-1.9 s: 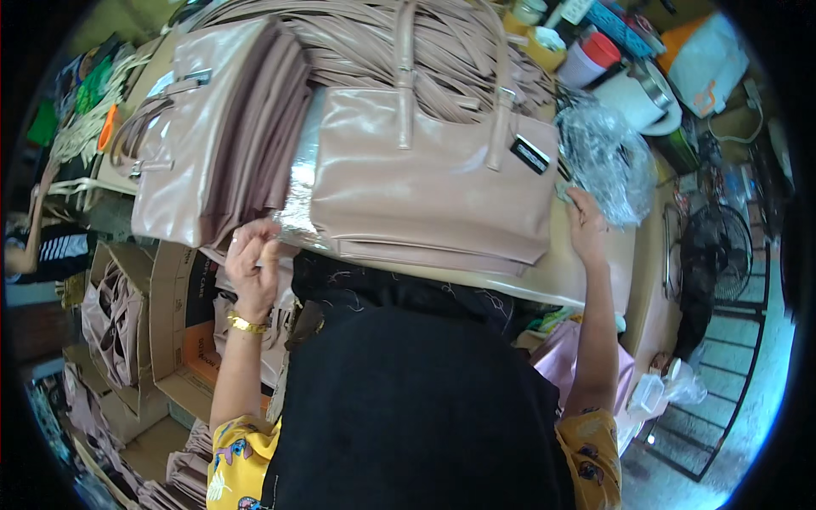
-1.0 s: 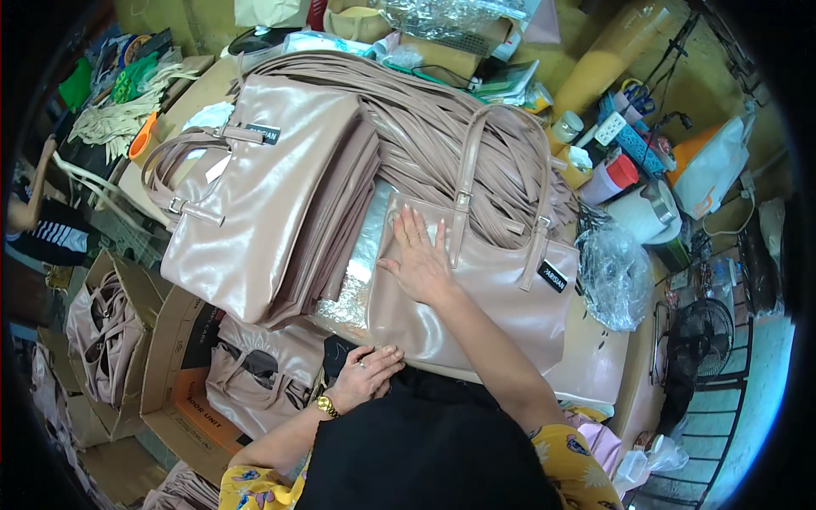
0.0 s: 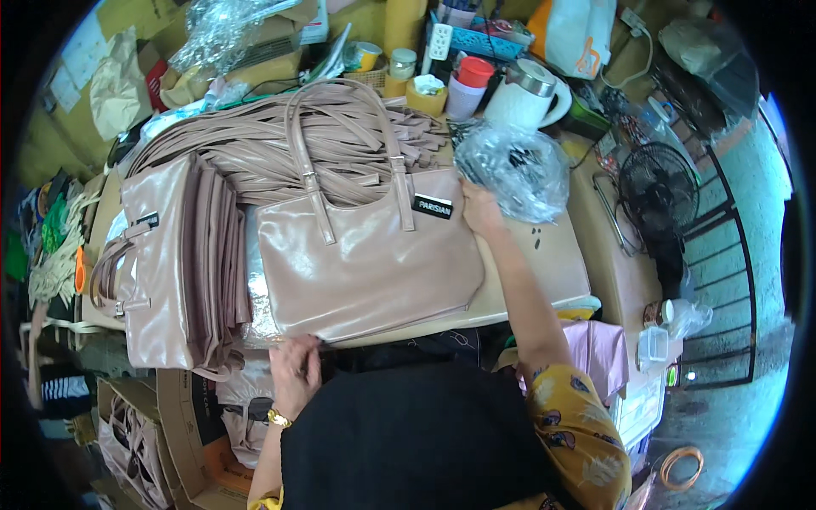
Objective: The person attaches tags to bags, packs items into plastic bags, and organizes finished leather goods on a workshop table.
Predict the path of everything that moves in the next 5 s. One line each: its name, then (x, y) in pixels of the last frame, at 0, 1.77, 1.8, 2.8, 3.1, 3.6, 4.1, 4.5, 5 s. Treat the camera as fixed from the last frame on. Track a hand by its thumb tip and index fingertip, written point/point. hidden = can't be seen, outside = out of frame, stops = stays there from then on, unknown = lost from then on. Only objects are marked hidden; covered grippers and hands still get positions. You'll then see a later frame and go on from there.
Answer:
pink leather tote bag with black tag: (370, 258) (158, 269) stops
clear plastic bag of black and white tags: (515, 170) (515, 170) (515, 170) (515, 170) (515, 170) (515, 170) (518, 148) (560, 157) (397, 259)
left hand: (313, 353)/(311, 340) (172, 340)/(153, 337) (169, 340)/(148, 338) (428, 329)/(446, 312) (431, 331)/(450, 314) (436, 310)/(451, 283) (488, 119)/(487, 127) (500, 72)/(500, 62) (127, 45)/outside
right hand: (468, 191)/(465, 181) (205, 173)/(213, 160) (204, 173)/(215, 158) (396, 357)/(388, 313) (405, 351)/(393, 309) (490, 220)/(519, 187) (576, 73)/(572, 73) outside (599, 70)/(602, 55)

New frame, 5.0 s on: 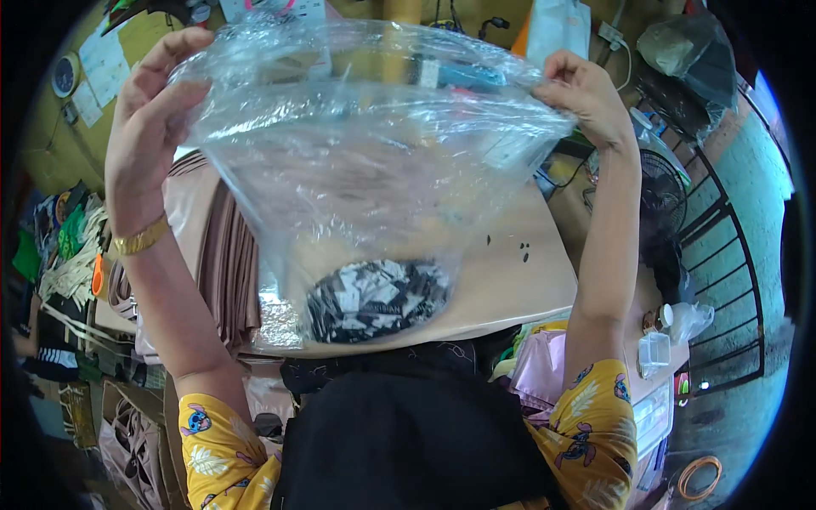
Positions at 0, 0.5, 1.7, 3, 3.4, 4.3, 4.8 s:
clear plastic bag of black and white tags: (379, 249) (361, 251) (378, 325) (359, 270) (390, 294) (397, 294) (392, 305)
left hand: (181, 73)/(192, 31) (343, 49)/(350, 7) (392, 322)/(402, 319) (312, 207)/(334, 197) (348, 245)/(365, 230) (384, 282)/(389, 292) (393, 300)/(381, 261)
right hand: (549, 83)/(553, 69) (316, 234)/(328, 165) (427, 196)/(413, 133) (392, 208)/(393, 186) (370, 296)/(373, 282) (397, 270)/(402, 270) (404, 269)/(402, 263)

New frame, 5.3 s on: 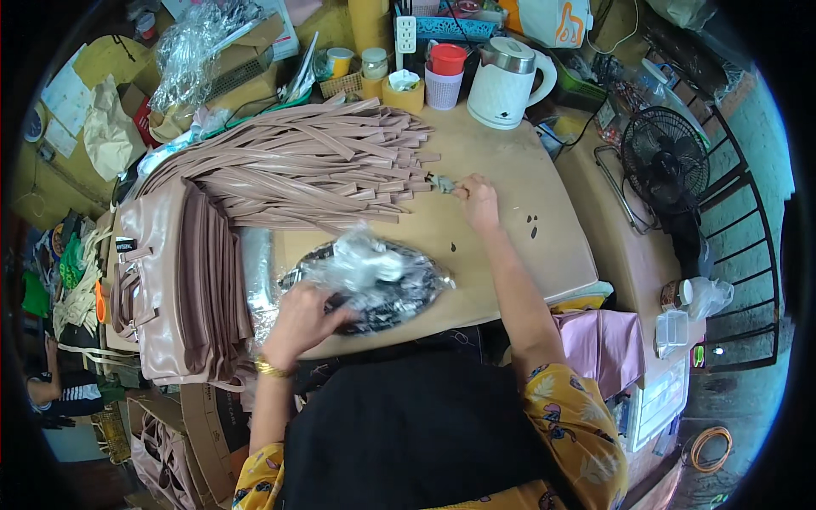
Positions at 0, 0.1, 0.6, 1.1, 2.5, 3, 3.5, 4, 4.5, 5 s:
small grey-green cloth: (445, 185) (453, 181) (312, 201) (332, 207) (318, 209) (320, 217) (319, 216) (315, 218) (313, 101) (339, 100)
black thread snips: (433, 181) (433, 181) (433, 181) (454, 173) (390, 72) (376, 73) (361, 75) (322, 79) hidden hidden
left hand: (343, 311)/(336, 291) (312, 275)/(300, 250) (317, 202)/(322, 199) (322, 202)/(328, 192) (318, 221)/(320, 212) (315, 227)/(317, 224) (317, 227)/(317, 224) (311, 229)/(312, 225) (299, 218)/(304, 210) (306, 222)/(310, 221)
right hand: (461, 187)/(461, 181) (466, 184)/(465, 182) (495, 270)/(505, 265) (468, 192)/(471, 186) (401, 61)/(404, 61) (404, 88)/(406, 84) (386, 75)/(386, 73) (341, 93)/(336, 88) (328, 106)/(319, 105) (343, 98)/(343, 94)

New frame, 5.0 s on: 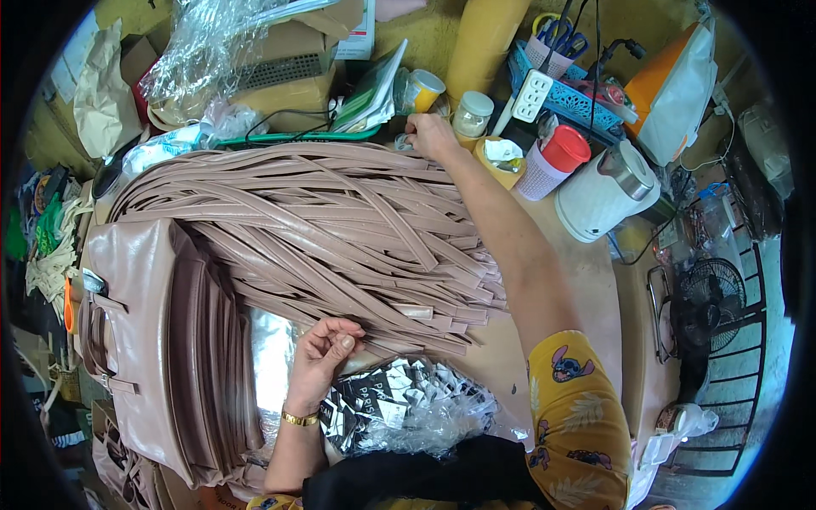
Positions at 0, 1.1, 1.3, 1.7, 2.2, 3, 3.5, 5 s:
black thread snips: hidden hidden hidden (538, 216) (526, 204) stops
crumpled white tissue: (502, 152) (502, 152) (502, 152) (502, 152) (505, 150) (504, 151) (509, 133) (621, 221)
left hand: (351, 338)/(353, 330) (354, 336)/(357, 329) (354, 335)/(357, 328) (354, 334)/(357, 326) (349, 332)/(354, 326) (348, 318)/(355, 313) (349, 318)/(354, 314) (344, 319)/(347, 319)
right hand: (410, 139)/(410, 132) (443, 145)/(440, 144) (446, 140)/(445, 138) (546, 229)/(555, 232) (511, 159)/(520, 149) (514, 148)/(515, 135) (520, 139)/(529, 128) (622, 211)/(627, 211)

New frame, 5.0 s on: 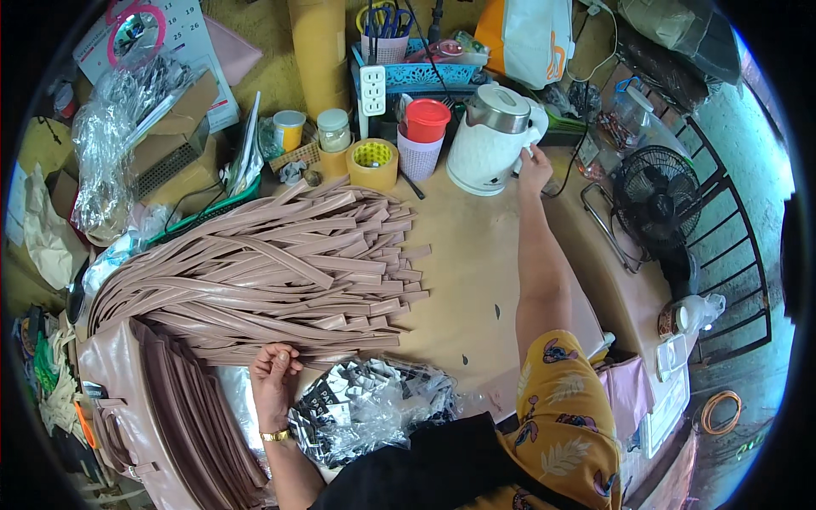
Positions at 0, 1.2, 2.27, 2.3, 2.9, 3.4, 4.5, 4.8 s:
crumpled white tissue: (523, 159) (520, 160) (529, 168) (524, 169) (420, 151) (430, 148) hidden hidden
left hand: (283, 352)/(287, 351) (284, 351)/(288, 352) (291, 354)/(295, 352) (291, 354)/(295, 352) (298, 352)/(302, 349) (236, 379)/(255, 381) outside outside/(210, 507)
right hand: (523, 149)/(529, 147) (522, 138)/(518, 141) (535, 158)/(535, 149) (528, 157)/(527, 147) (428, 152)/(423, 135) (439, 192)/(431, 165) (439, 408)/(395, 365) outside

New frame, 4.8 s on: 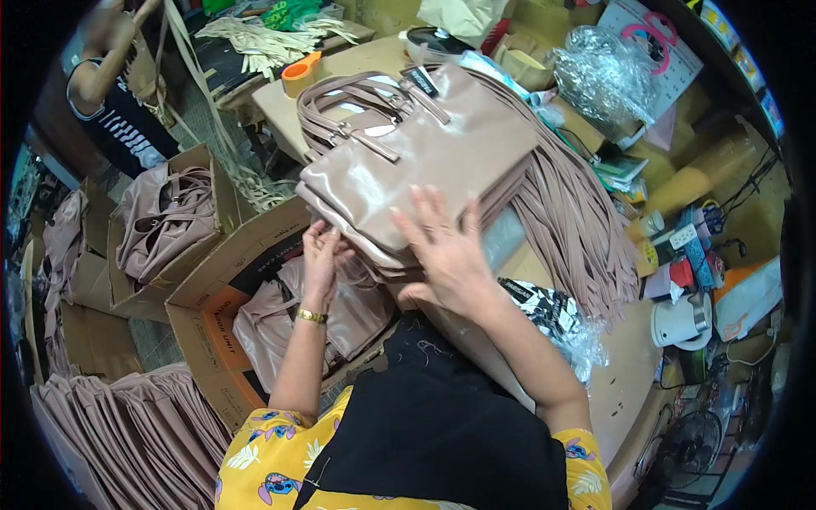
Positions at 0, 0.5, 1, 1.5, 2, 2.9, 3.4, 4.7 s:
pink leather tote bag with black tag: (427, 159) (430, 155) (461, 95) (419, 92) (429, 143) (430, 190) (426, 179) (575, 297)
stack of pink leather tote bags: (427, 185) (423, 176) (409, 144) (405, 146) (414, 169) (424, 208) (419, 199) (560, 297)
left hand: (334, 230)/(328, 224) (365, 243)/(368, 224) (356, 257)/(352, 242) (354, 225)/(373, 199) (315, 228)/(377, 201) (349, 263)/(368, 248) (299, 230)/(333, 209) outside
right hand: (417, 280)/(418, 220) (398, 250)/(401, 203) (456, 130)/(457, 120) (450, 132)/(449, 94) (419, 213)/(411, 175) (482, 226)/(485, 221) (486, 204)/(483, 195) (622, 343)/(617, 326)

